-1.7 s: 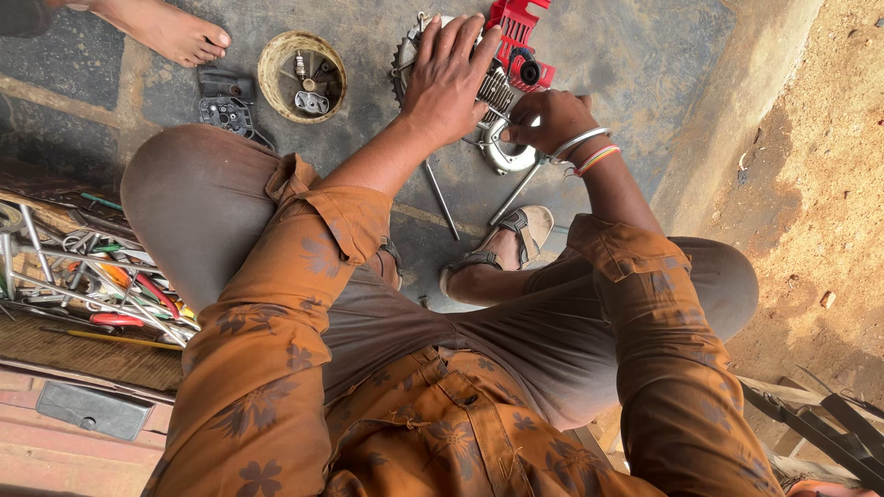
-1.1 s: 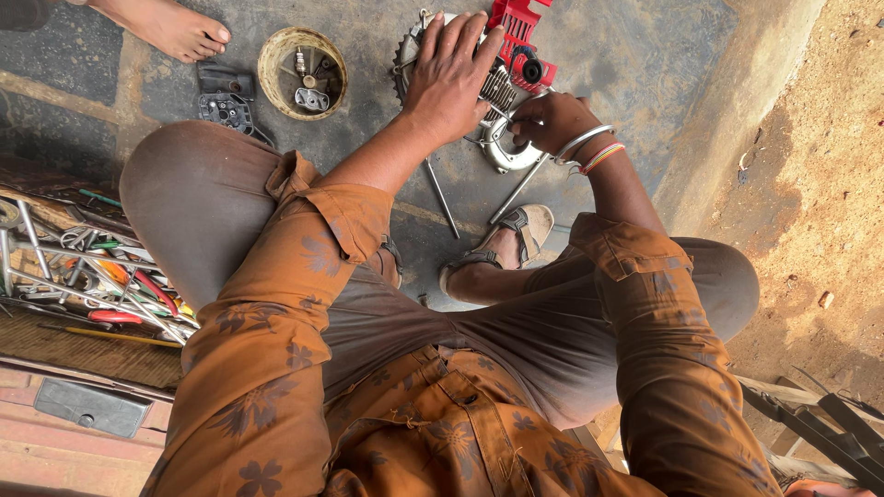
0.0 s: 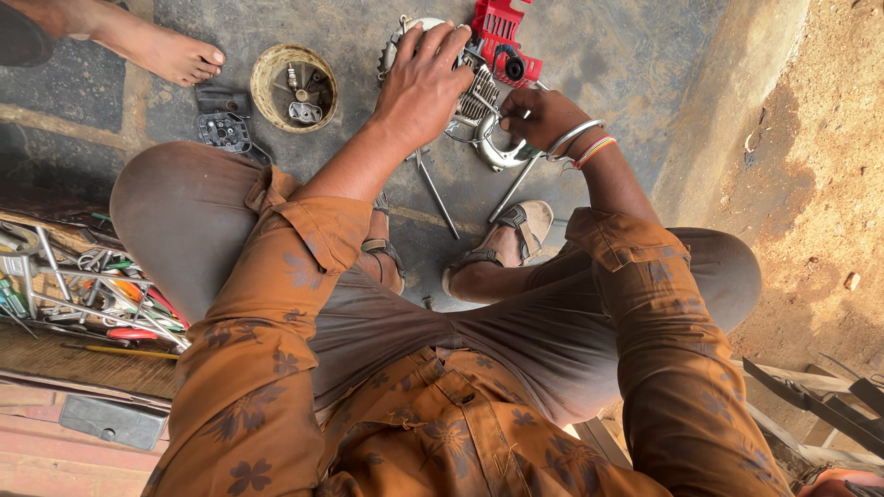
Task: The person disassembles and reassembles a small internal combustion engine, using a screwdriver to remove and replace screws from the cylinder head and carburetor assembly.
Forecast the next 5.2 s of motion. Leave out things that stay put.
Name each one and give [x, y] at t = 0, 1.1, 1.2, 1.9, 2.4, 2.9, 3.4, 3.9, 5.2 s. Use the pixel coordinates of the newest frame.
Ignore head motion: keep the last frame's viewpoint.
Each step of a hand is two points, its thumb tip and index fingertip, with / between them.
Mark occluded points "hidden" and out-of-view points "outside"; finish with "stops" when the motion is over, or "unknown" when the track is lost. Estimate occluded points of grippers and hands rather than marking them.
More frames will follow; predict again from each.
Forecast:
small finned engine with ignition lead: [467, 87] [461, 83] [455, 59] [552, 142] [603, 246] [566, 248] [583, 274] [571, 279] [553, 274]
teal T-handle screwdriver: [495, 109] [487, 118] [483, 118] [728, 249] [621, 321] [781, 392] [686, 346] [677, 369] [651, 385]
left hand: [454, 88]/[457, 83] [441, 120]/[448, 50] [434, 97]/[427, 22] [472, 167]/[507, 65] [537, 279]/[566, 248] [523, 290]/[542, 269] [542, 323]/[589, 281] [539, 320]/[544, 277] [527, 305]/[518, 256]
right hand: [504, 124]/[506, 115] [485, 128]/[475, 128] [485, 129]/[475, 131] [768, 230]/[744, 191] [586, 335]/[601, 314] [784, 395]/[831, 392] [695, 354]/[716, 337] [670, 367]/[715, 354] [646, 402]/[659, 372]

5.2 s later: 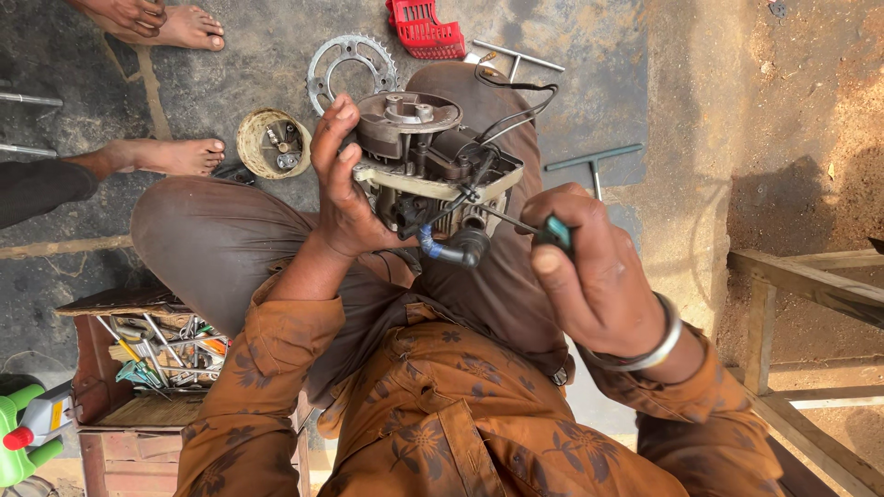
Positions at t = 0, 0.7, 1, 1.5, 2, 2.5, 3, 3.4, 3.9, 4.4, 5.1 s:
small finned engine with ignition lead: [431, 168] [441, 145] [453, 148] [461, 144] [484, 135] [458, 115] [389, 83] [399, 84] [398, 88] [386, 81] [372, 71]
teal T-handle screwdriver: [536, 231] [550, 241] [524, 217] [518, 212] [551, 233] [615, 115] outside outside outside outside outside
left hand: [447, 215]/[352, 148] [461, 185]/[428, 54] [483, 158]/[459, 57] [496, 150]/[465, 50] [544, 109]/[497, 31] [449, 74]/[419, 11] [320, 87]/[344, 80] [342, 91]/[358, 87] [343, 92]/[352, 90] [339, 91]/[343, 87] [367, 89]/[336, 88]
right hand: [537, 248]/[540, 216] [586, 213]/[556, 251] [611, 201]/[568, 244] [549, 236]/[552, 259] [533, 269]/[543, 210] [613, 140]/[679, 67] outside [381, 4]/outside [378, 14]/outside [367, 20]/outside outside

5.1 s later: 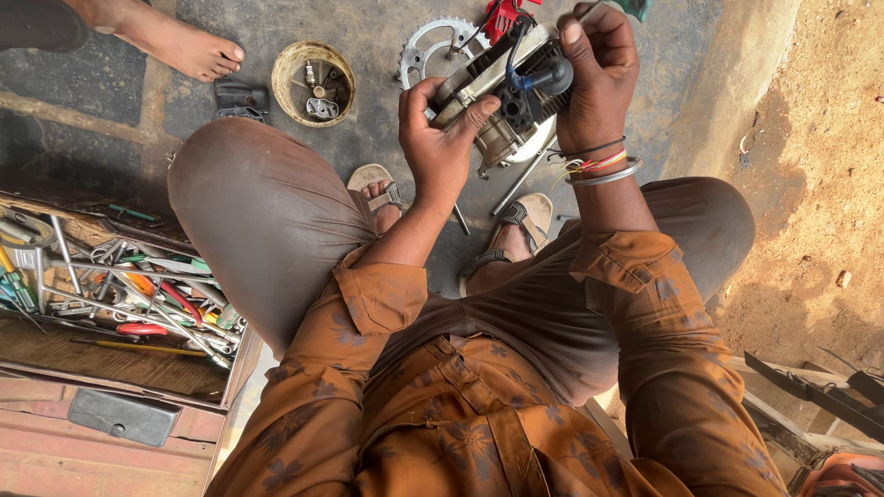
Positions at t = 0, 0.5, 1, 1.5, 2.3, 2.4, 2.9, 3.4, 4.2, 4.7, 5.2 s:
small finned engine with ignition lead: [504, 90] [512, 77] [502, 69] [504, 70] [506, 67] [512, 75] [539, 115] [540, 113] [534, 111] stops
teal T-handle screwdriver: [605, 7] outside outside outside [651, 17] [657, 29] [718, 114] [709, 137] [705, 105] [714, 113] [713, 95]
left hand: [493, 106]/[451, 85] [505, 110]/[456, 77] [503, 105]/[450, 66] [504, 107]/[450, 67] [496, 115]/[442, 72] [495, 126]/[440, 79] [510, 169]/[452, 110] [513, 164]/[454, 103] [507, 165]/[449, 104] [506, 166]/[450, 103] [502, 160]/[448, 98]
right hand: [575, 31]/[586, 15] [595, 26]/outside [596, 27]/outside [597, 27]/outside [612, 45]/[633, 16] [614, 86]/[643, 45] [654, 133]/[682, 114] [631, 149]/[673, 127] [637, 135]/[677, 88] [637, 131]/[688, 84] [642, 132]/[685, 92]

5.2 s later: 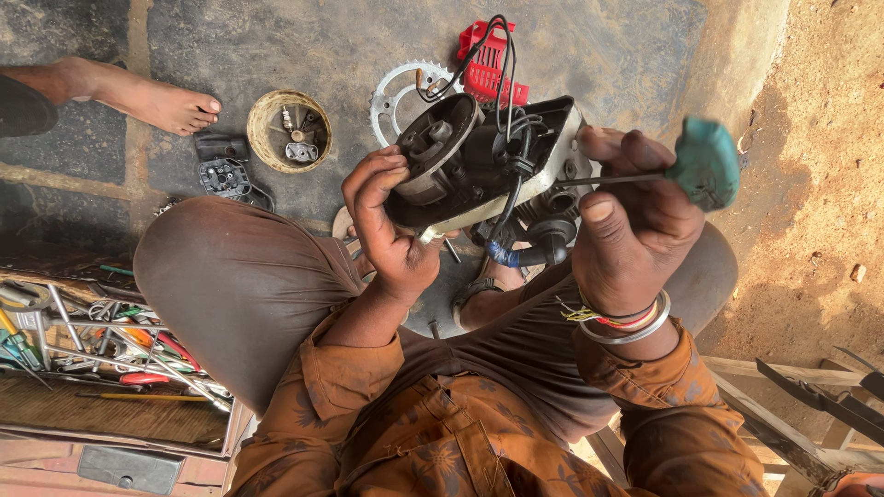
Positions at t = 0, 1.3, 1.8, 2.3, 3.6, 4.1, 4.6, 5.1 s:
small finned engine with ignition lead: [486, 171] [482, 168] [484, 170] [483, 169] [458, 152] [469, 155] stops
teal T-handle screwdriver: [663, 175] [671, 182] [696, 180] [743, 171] [562, 139] [557, 135] stops
left hand: [461, 227]/[400, 169] [457, 224]/[395, 168] [458, 230]/[396, 170] [462, 225]/[399, 169] [427, 189]/[371, 138] [438, 186]/[382, 140] [443, 190]/[387, 142] [444, 192]/[389, 142]
right hand: [593, 212]/[635, 170] [585, 206]/[622, 158] [598, 197]/[631, 168] [646, 184]/[681, 154] [529, 143]/[545, 131] [525, 160]/[514, 166] [494, 178]/[495, 180] [492, 165]/[488, 162]

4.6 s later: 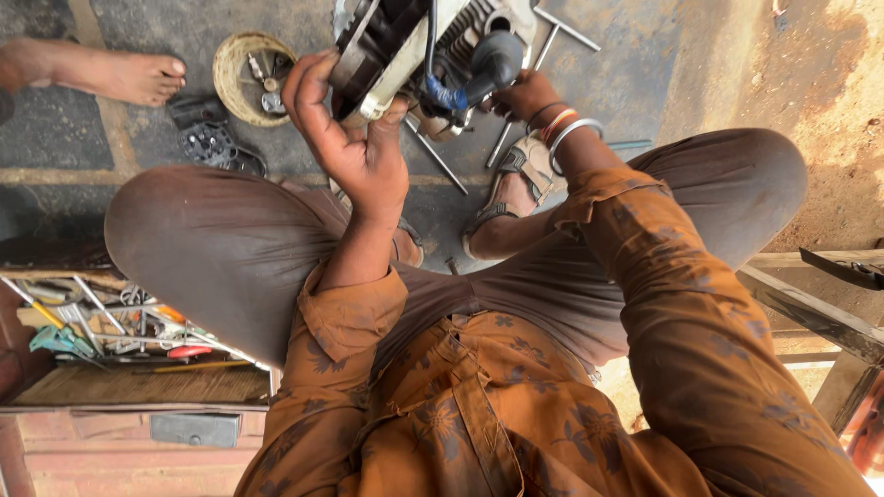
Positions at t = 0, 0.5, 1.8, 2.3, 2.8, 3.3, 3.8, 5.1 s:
small finned engine with ignition lead: [428, 58] [430, 59] [441, 65] [636, 157] [623, 129] [640, 127] [645, 123] [660, 167]
teal T-handle screwdriver: [532, 7] [532, 7] hidden outside outside outside outside [875, 269]
left hand: [406, 102]/[333, 57] [409, 104]/[336, 57] [405, 114]/[347, 63] [569, 194]/[521, 142] [570, 106]/[549, 35] [625, 88]/outside [659, 85]/[632, 1] [712, 131]/[696, 54]
right hand: [493, 93]/[494, 95] [485, 77]/[481, 75] [558, 47]/[548, 30] outside outside outside outside [849, 139]/[791, 173]

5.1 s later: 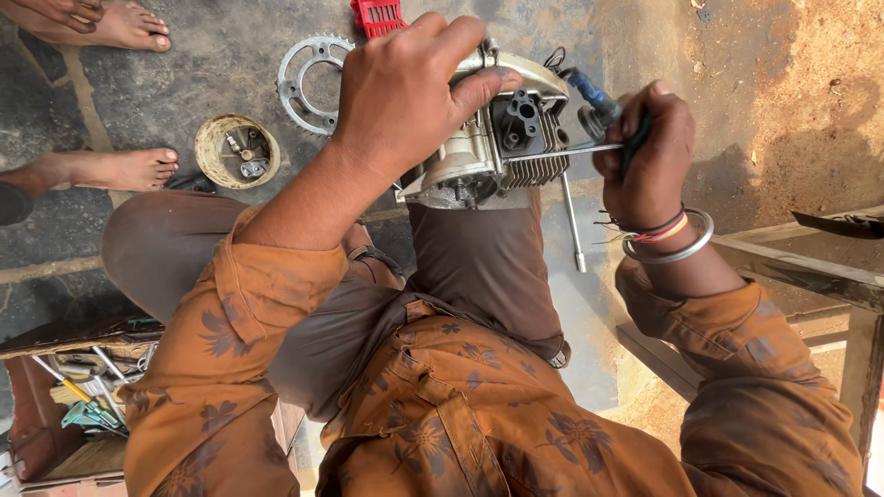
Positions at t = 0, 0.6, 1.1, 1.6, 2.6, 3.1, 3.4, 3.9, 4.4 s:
small finned engine with ignition lead: [490, 131] [488, 137] [492, 135] [492, 133] [454, 133] [456, 152] [411, 160] [372, 97] [370, 93]
teal T-handle screwdriver: [605, 146] [597, 149] [605, 147] [607, 147] [608, 114] [583, 92] [465, 77] outside outside
left hand: [514, 92]/[478, 39] [513, 96]/[472, 51] [518, 89]/[472, 43] [518, 84]/[469, 48] [481, 60]/[415, 92] [433, 83]/[409, 114] [368, 99]/[357, 150] [308, 86]/[319, 102] [329, 97]/[317, 104]
right hand: [667, 84]/[637, 125] [676, 88]/[628, 130] [696, 81]/[623, 127] [684, 96]/[628, 127] [641, 62]/[633, 97] [581, 90]/[595, 50] [505, 56]/[457, 10] [418, 3]/outside [364, 21]/[376, 6]

